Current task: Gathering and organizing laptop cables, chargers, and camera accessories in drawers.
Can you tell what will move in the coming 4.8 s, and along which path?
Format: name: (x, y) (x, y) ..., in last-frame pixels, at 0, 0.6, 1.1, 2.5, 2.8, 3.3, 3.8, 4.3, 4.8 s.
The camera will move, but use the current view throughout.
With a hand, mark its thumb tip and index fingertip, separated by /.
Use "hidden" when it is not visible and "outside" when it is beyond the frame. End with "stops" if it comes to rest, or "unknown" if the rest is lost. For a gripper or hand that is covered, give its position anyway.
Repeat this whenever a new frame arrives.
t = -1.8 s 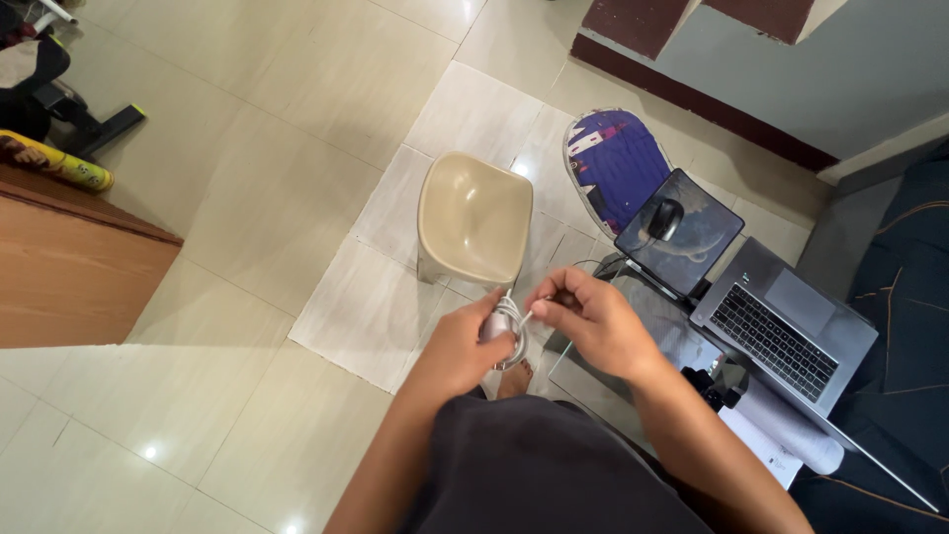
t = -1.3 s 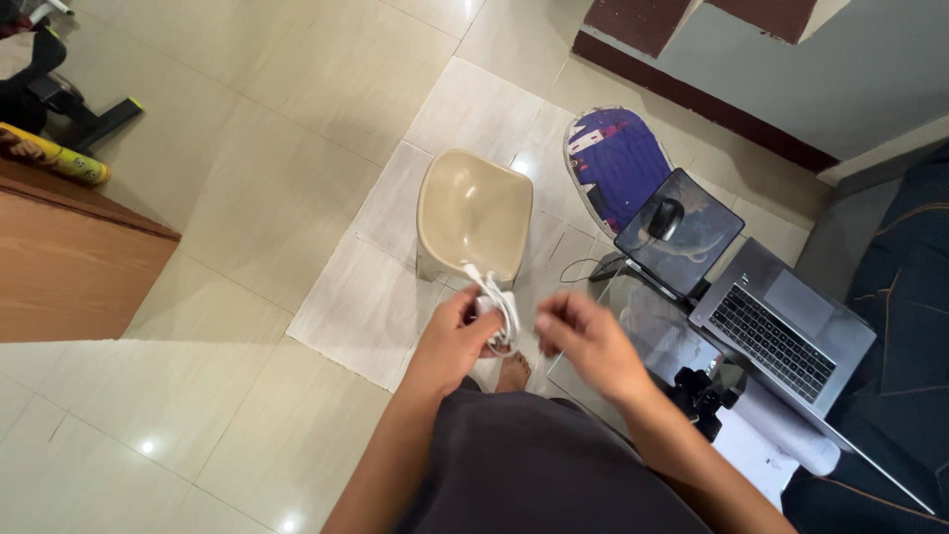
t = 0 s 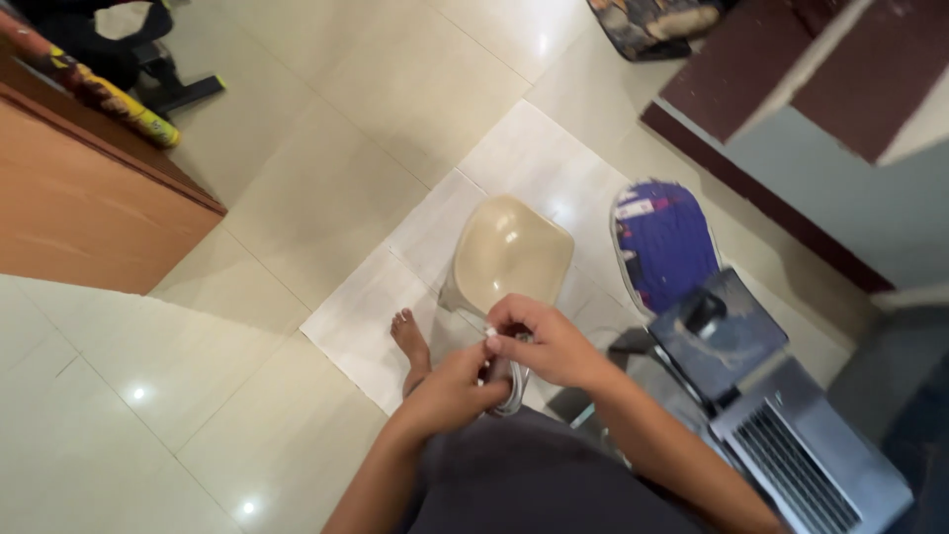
white charger with coiled cable: (507, 380) (277, 153) outside outside outside outside outside outside hidden
left hand: (506, 383)/(506, 372) (276, 142)/(273, 128) outside outside outside outside outside outside outside
right hand: (492, 342)/(494, 334) (299, 154)/(299, 140) outside outside outside outside outside outside outside

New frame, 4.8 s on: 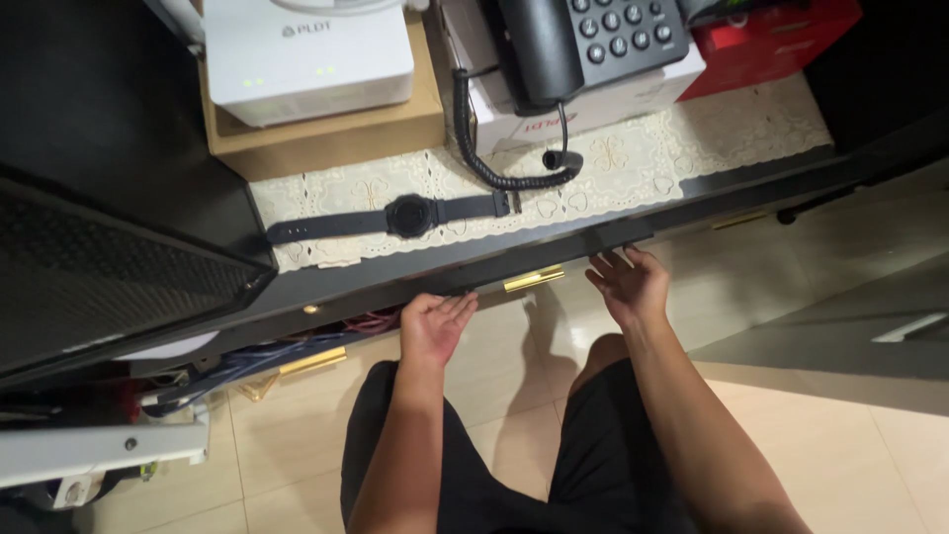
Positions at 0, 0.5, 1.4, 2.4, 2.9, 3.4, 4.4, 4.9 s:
left hand: (436, 299)/(454, 292) (434, 381)/(435, 364) outside unknown
right hand: (632, 253)/(623, 248) (615, 346)/(597, 341) outside unknown

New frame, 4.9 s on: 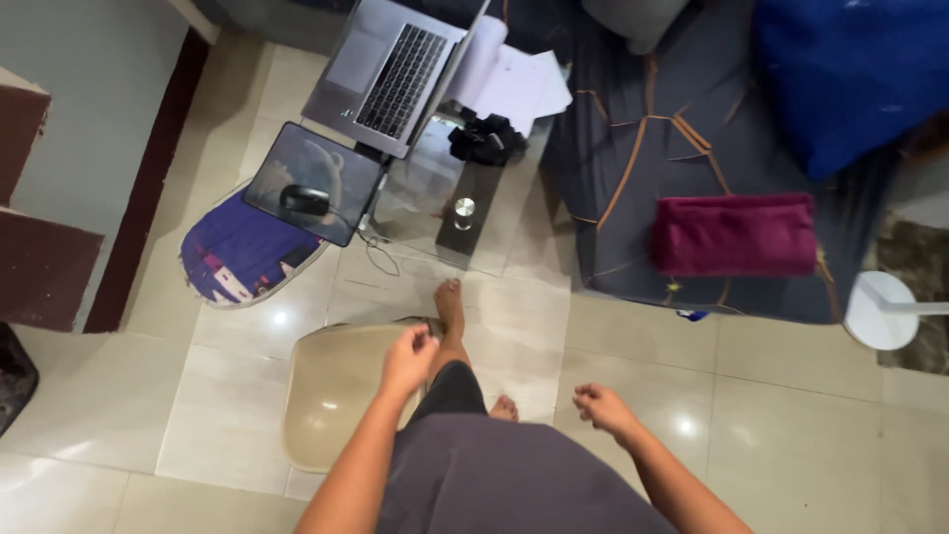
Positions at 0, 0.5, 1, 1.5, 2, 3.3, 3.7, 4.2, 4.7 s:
left hand: (435, 341)/(425, 329) (391, 196)/(380, 189) (396, 149)/(380, 143) (392, 147)/(383, 144) (393, 144)/(385, 141) (332, 208)/(345, 206) (322, 193)/(331, 206) (430, 205)/(428, 215) (400, 190)/(389, 190)
right hand: (576, 395)/(576, 390) (502, 245)/(506, 245) (467, 192)/(470, 190) (464, 187)/(465, 180) (455, 177)/(461, 167) (405, 252)/(402, 250) (447, 175)/(448, 180) (466, 123)/(457, 101) (480, 202)/(476, 186)

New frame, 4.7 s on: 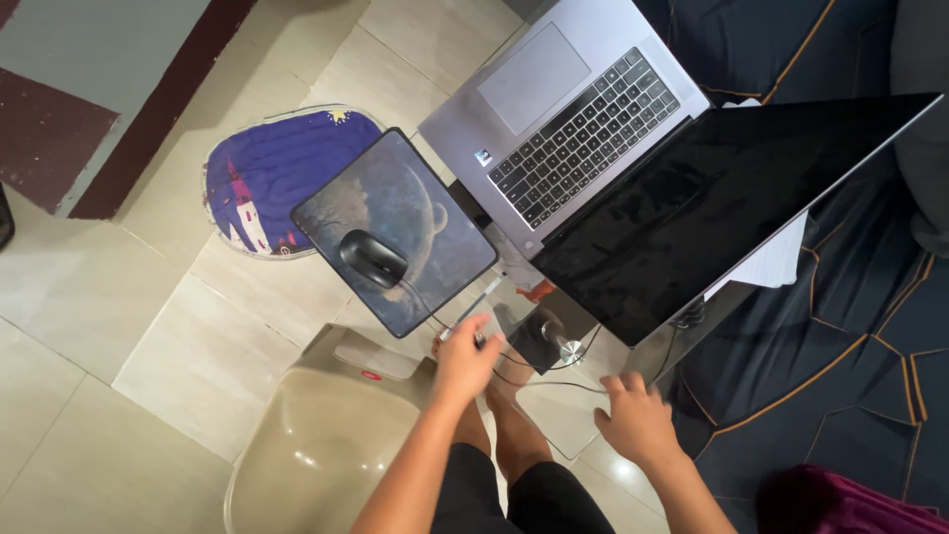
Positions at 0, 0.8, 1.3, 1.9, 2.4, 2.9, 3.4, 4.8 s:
black wired mouse: (374, 258) (372, 259) (425, 344) (492, 366) (488, 402) (462, 427) outside (499, 485)
left hand: (501, 336)/(484, 316) (360, 265)/(382, 232) (408, 336)/(436, 319) (502, 430)/(466, 368) (502, 503)/(446, 431) outside/(415, 484) outside outside
right hand: (601, 416)/(605, 377) (446, 336)/(450, 305) (495, 328)/(497, 335) (511, 526)/(509, 485) outside outside outside outside

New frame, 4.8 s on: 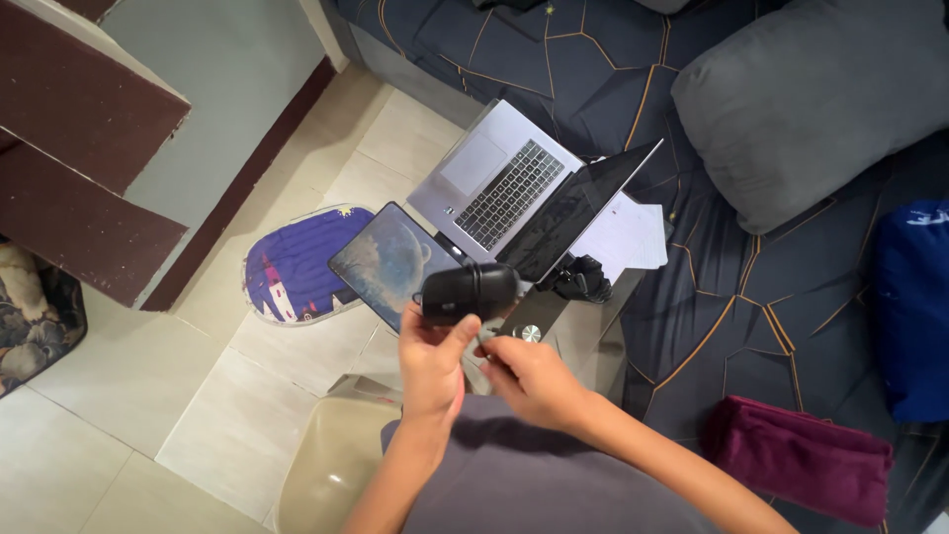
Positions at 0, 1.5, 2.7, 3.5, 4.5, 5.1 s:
black wired mouse: (470, 292) (497, 337) (457, 312) (468, 295) (494, 351) (446, 378)
left hand: (475, 325)/(451, 300) (501, 357)/(477, 330) (459, 336)/(433, 314) (473, 321)/(444, 306) (522, 362)/(490, 321) (463, 373)/(453, 356)
right hand: (489, 371)/(484, 352) (539, 373)/(526, 346) (550, 353)/(547, 348) (499, 400)/(498, 396) (528, 334)/(511, 318) (489, 363)/(464, 366)

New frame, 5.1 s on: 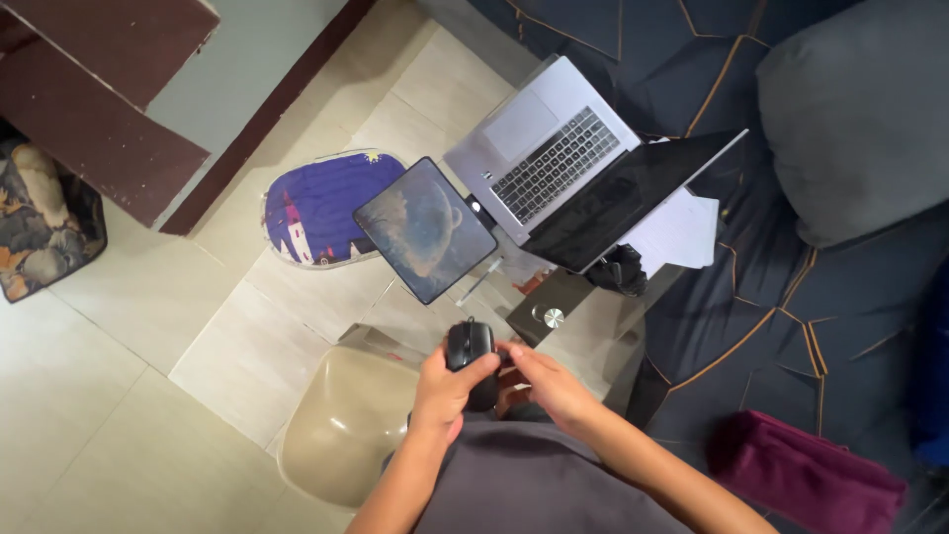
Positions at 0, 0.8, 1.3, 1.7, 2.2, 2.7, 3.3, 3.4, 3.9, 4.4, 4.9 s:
black wired mouse: (472, 360) (364, 360) (380, 299) (410, 274) (397, 358) outside outside outside outside outside outside
mouse pad with planet print: (426, 230) (426, 230) (426, 230) (424, 226) (427, 312) (400, 490) outside outside outside outside outside
white and gray pen: (477, 283) (477, 283) (481, 280) (507, 286) hidden hidden hidden hidden hidden hidden hidden
left hand: (492, 358)/(481, 337) (371, 343)/(365, 335) (390, 285)/(385, 288) (417, 258)/(416, 261) (404, 345)/(399, 332) outside outside outside outside outside outside
right hand: (518, 350)/(489, 346) (473, 301)/(474, 303) (475, 280)/(485, 301) (508, 279)/(511, 293) (507, 295)/(506, 307) (393, 426)/(385, 436) outside outside outside outside outside

